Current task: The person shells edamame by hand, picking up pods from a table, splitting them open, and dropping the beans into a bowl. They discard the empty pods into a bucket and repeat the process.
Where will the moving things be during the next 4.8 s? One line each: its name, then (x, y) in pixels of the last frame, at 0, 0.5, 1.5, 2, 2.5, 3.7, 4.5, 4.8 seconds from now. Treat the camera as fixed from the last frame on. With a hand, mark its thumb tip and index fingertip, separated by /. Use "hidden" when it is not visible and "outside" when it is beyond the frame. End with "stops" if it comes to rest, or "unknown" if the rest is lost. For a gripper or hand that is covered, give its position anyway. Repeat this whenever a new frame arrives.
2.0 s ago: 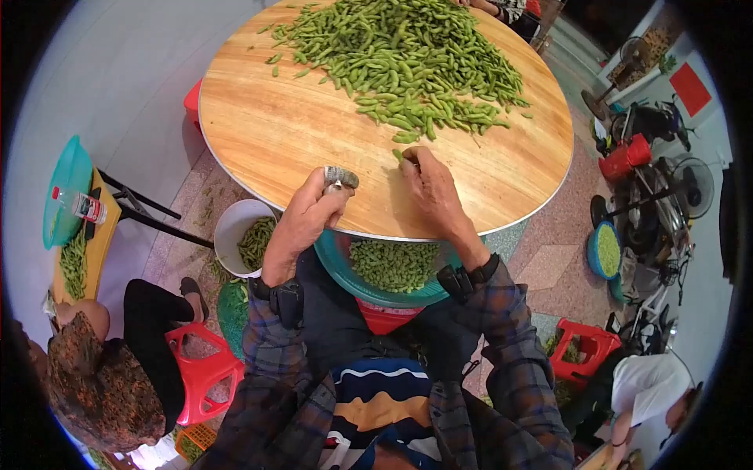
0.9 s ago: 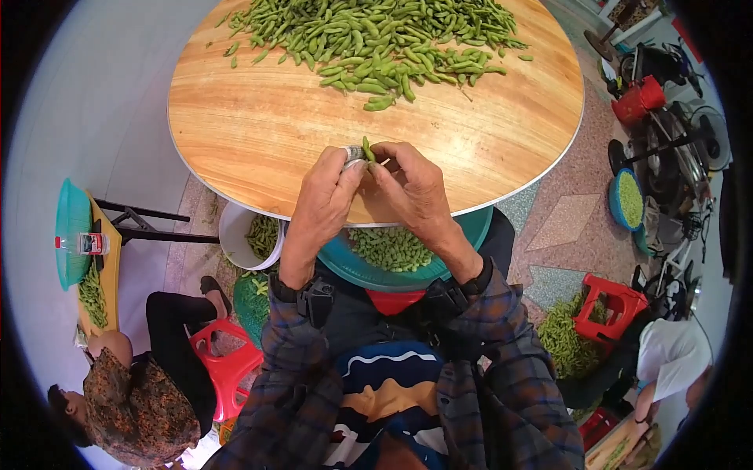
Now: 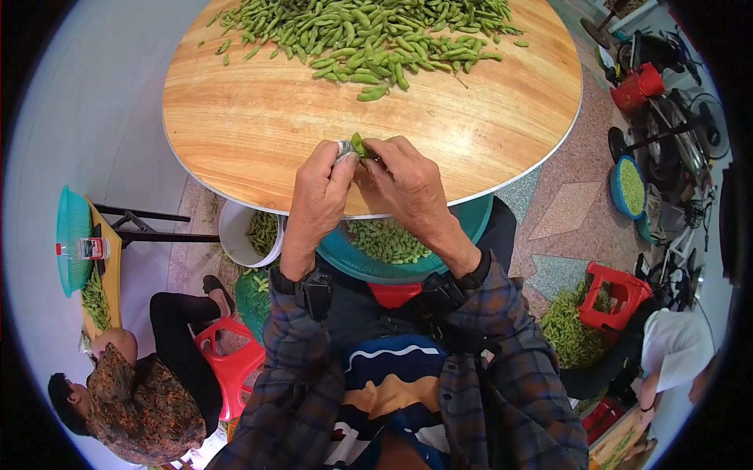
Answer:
green edamame pod: (359, 146) (358, 147) (364, 150) (356, 147) (360, 148) (230, 171) hidden hidden
left hand: (352, 159)/(345, 166) (349, 157)/(348, 166) (351, 162)/(349, 170) (347, 159)/(346, 169) (348, 163)/(347, 166) (223, 180)/(229, 170) (314, 136)/(320, 135) (320, 140)/(329, 143)
right hand: (372, 164)/(370, 144) (368, 162)/(359, 154) (376, 144)/(368, 159) (371, 150)/(372, 144) (370, 157)/(370, 155) (405, 111)/(403, 102) (359, 96)/(365, 90) (343, 141)/(343, 124)

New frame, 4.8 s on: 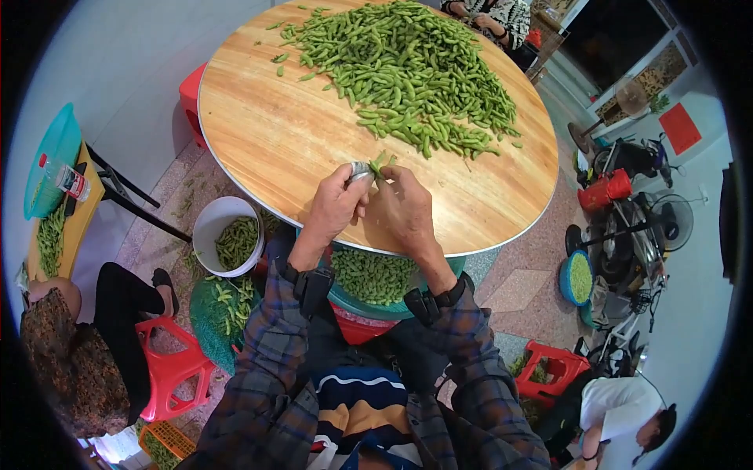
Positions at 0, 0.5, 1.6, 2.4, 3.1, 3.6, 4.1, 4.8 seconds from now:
right hand: (382, 184)/(387, 171) (383, 190)/(388, 174) (377, 194)/(381, 179) (382, 190)/(375, 185) (382, 192)/(379, 182) (380, 195)/(383, 183) (377, 197)/(384, 184) (389, 193)/(378, 190)

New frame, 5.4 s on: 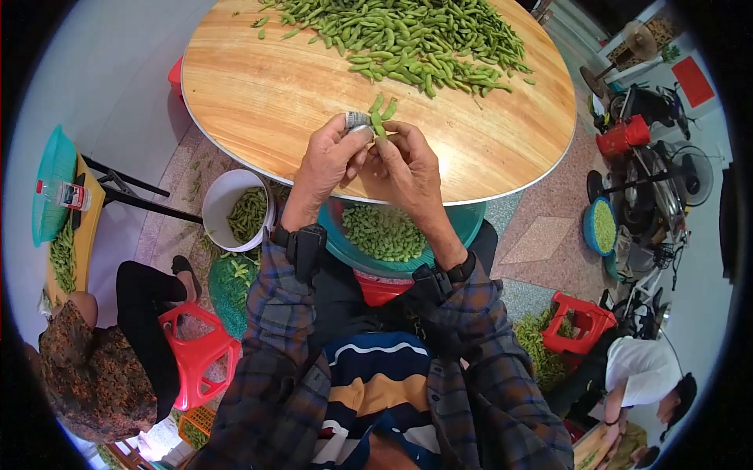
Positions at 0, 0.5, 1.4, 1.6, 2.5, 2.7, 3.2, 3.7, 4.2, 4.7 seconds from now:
right hand: (382, 142)/(382, 130) (383, 142)/(384, 128) (392, 140)/(377, 135) (398, 135)/(379, 135) (386, 135)/(385, 126) (384, 137)/(381, 129) (384, 131)/(380, 134) (383, 132)/(379, 139) (403, 126)/(393, 127) (391, 142)/(389, 132)

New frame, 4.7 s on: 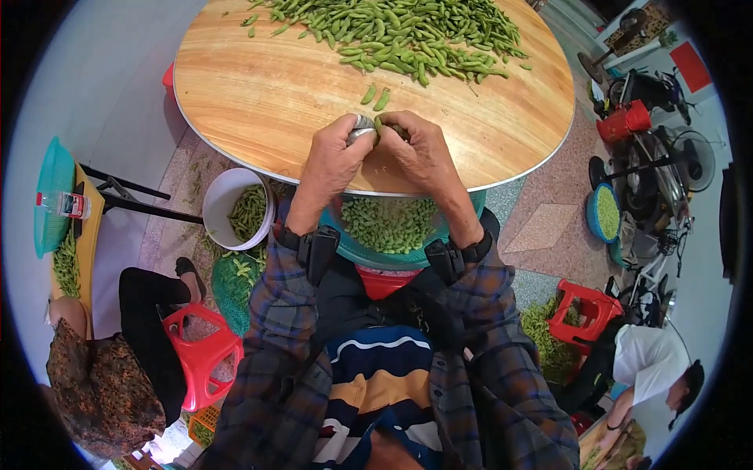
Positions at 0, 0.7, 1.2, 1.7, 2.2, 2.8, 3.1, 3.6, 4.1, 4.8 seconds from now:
green edamame pod: (378, 126) (379, 131) (379, 128) (380, 133) (384, 134) (378, 133) (377, 135) (364, 131) (186, 192) hidden
left hand: (370, 133)/(365, 138) (372, 132)/(370, 139) (370, 132)/(366, 138) (371, 137)/(370, 140) (372, 138)/(373, 143) (371, 134)/(365, 141) (370, 132)/(366, 138) (356, 133)/(350, 144) (187, 213)/(186, 203) (262, 152)/(269, 141)
right hand: (384, 132)/(382, 123) (394, 128)/(379, 125) (388, 128)/(390, 121) (388, 134)/(381, 128) (397, 126)/(388, 127) (434, 221)/(424, 226) (432, 215)/(423, 205) (438, 227)/(432, 218) (421, 229)/(410, 223) (389, 104)/(383, 91)

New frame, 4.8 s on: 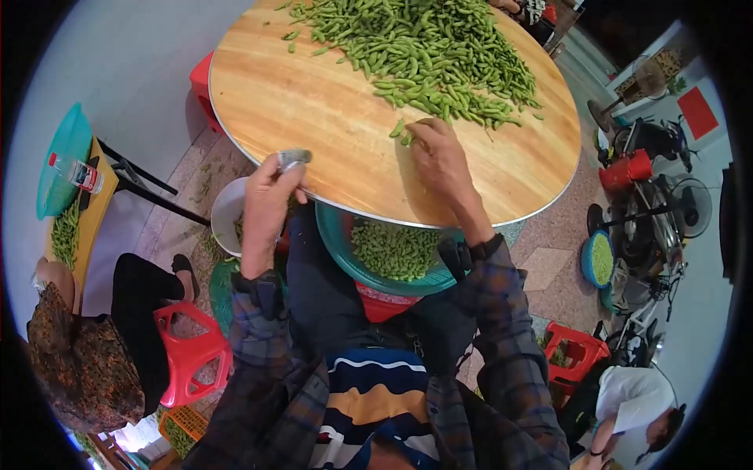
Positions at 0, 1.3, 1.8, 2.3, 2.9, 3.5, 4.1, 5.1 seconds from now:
green edamame pod: (407, 139) (404, 166) (400, 162) (405, 166) (404, 163) (403, 165) (402, 165) (404, 173)
left hand: (299, 167)/(306, 158) (399, 168)/(400, 172) stops
right hand: (417, 141)/(413, 128) (414, 164)/(405, 162) (408, 175)/(405, 161) (408, 180)/(412, 159) (411, 179)/(405, 162) (409, 182)/(411, 161) (408, 181)/(404, 166) (417, 171)/(411, 165)

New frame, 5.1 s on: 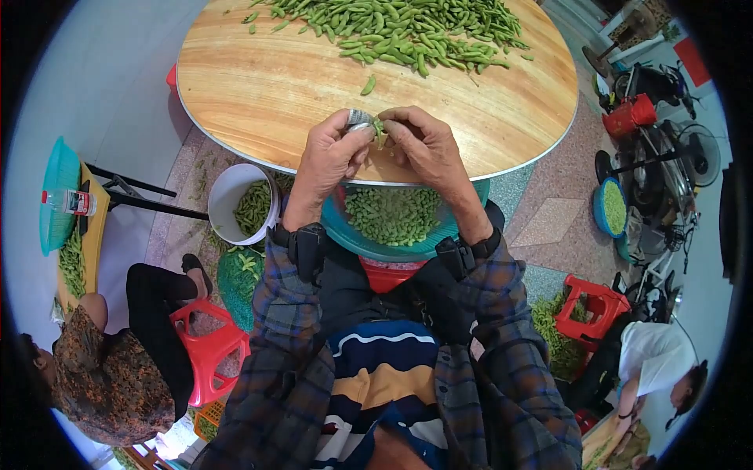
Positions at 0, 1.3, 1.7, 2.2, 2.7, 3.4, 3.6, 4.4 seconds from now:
green edamame pod: (379, 130) (375, 132) (375, 130) (376, 132) (333, 139) hidden hidden hidden
green edamame pod: (368, 85) (368, 85) (368, 85) (368, 85) (368, 85) (368, 85) (368, 85) (370, 120)
left hand: (371, 129)/(370, 135) (367, 129)/(367, 133) (367, 128)/(367, 132) (368, 131)/(369, 132) (324, 140)/(330, 138) (200, 200)/(201, 200) (205, 189)/(208, 187) (356, 134)/(361, 132)
right hand: (389, 126)/(383, 120) (382, 140)/(384, 136) (378, 141)/(383, 139) (379, 143)/(384, 136) (403, 169)/(403, 163) (410, 197)/(410, 188) (383, 119)/(380, 108) (376, 126)/(369, 114)

